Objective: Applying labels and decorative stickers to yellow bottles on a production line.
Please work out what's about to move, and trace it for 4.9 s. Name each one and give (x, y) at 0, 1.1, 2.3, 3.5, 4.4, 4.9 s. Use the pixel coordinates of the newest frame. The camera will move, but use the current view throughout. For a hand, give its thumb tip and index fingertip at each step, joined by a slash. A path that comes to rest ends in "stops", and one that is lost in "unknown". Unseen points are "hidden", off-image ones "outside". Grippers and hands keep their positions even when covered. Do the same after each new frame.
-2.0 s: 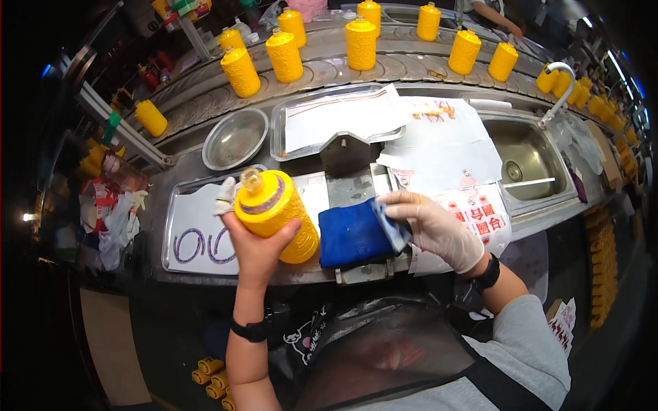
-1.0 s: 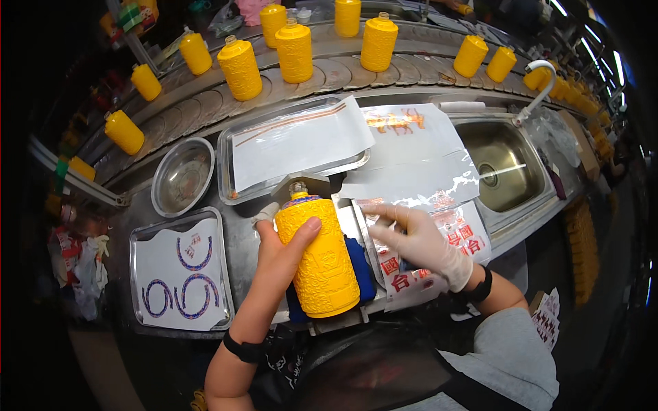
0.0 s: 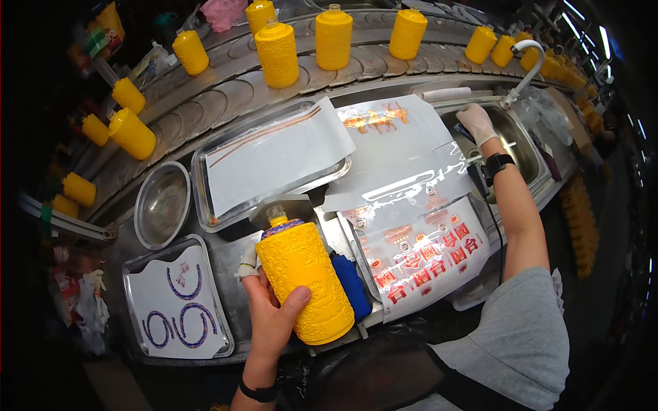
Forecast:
yellow embossed bottle: (305, 281) (303, 280) (304, 280) (285, 280) (306, 277) (305, 280)
horse decal: hidden hidden hidden (366, 147) (278, 286) (312, 263)
small blue squeegee: (462, 130) (419, 125) (408, 121) (381, 157) (361, 312) (374, 316)
left hand: (306, 286)/(264, 250) (303, 284)/(265, 253) (305, 289)/(268, 254) (269, 282)/(256, 260) (289, 293)/(265, 248) (285, 269)/(268, 235)
right hand: (460, 116)/(463, 115) (402, 113)/(402, 96) (389, 102)/(391, 103) (379, 140)/(381, 136) (305, 278)/(303, 268) (342, 273)/(339, 269)

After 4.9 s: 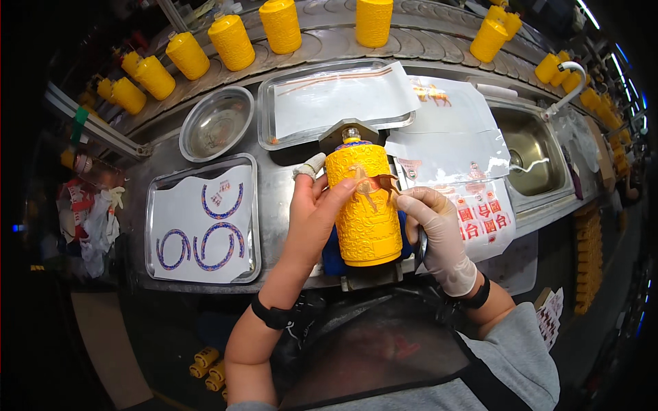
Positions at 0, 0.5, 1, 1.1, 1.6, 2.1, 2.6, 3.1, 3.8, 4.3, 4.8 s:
horse decal: (374, 186) (376, 193) (370, 192) (369, 192) (371, 193) (369, 193) (369, 195) (370, 194) (366, 196) (360, 197) (358, 197)
left hand: (351, 183)/(334, 157) (357, 183)/(333, 157) (358, 189)/(330, 161) (355, 190)/(334, 164) (353, 191)/(333, 163) (354, 192)/(333, 164) (340, 189)/(331, 167) unknown
right hand: (401, 200)/(396, 199) (402, 213)/(397, 215) (389, 187)/(385, 182) (388, 186)/(388, 178) (388, 193)/(390, 182) (384, 190)/(388, 177) (391, 186)/(389, 178) (385, 190)/(388, 177) (389, 189)/(385, 182) (384, 186)/(385, 180) (377, 186)/(383, 179)

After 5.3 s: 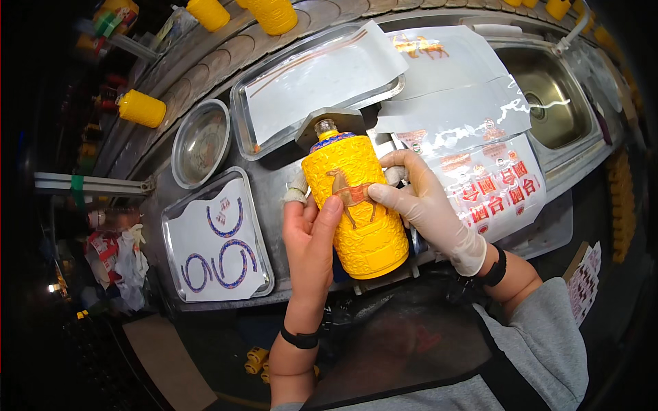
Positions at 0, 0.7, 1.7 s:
left hand: (334, 198)/(316, 170) (315, 196)/(318, 170) (342, 191)/(325, 166)

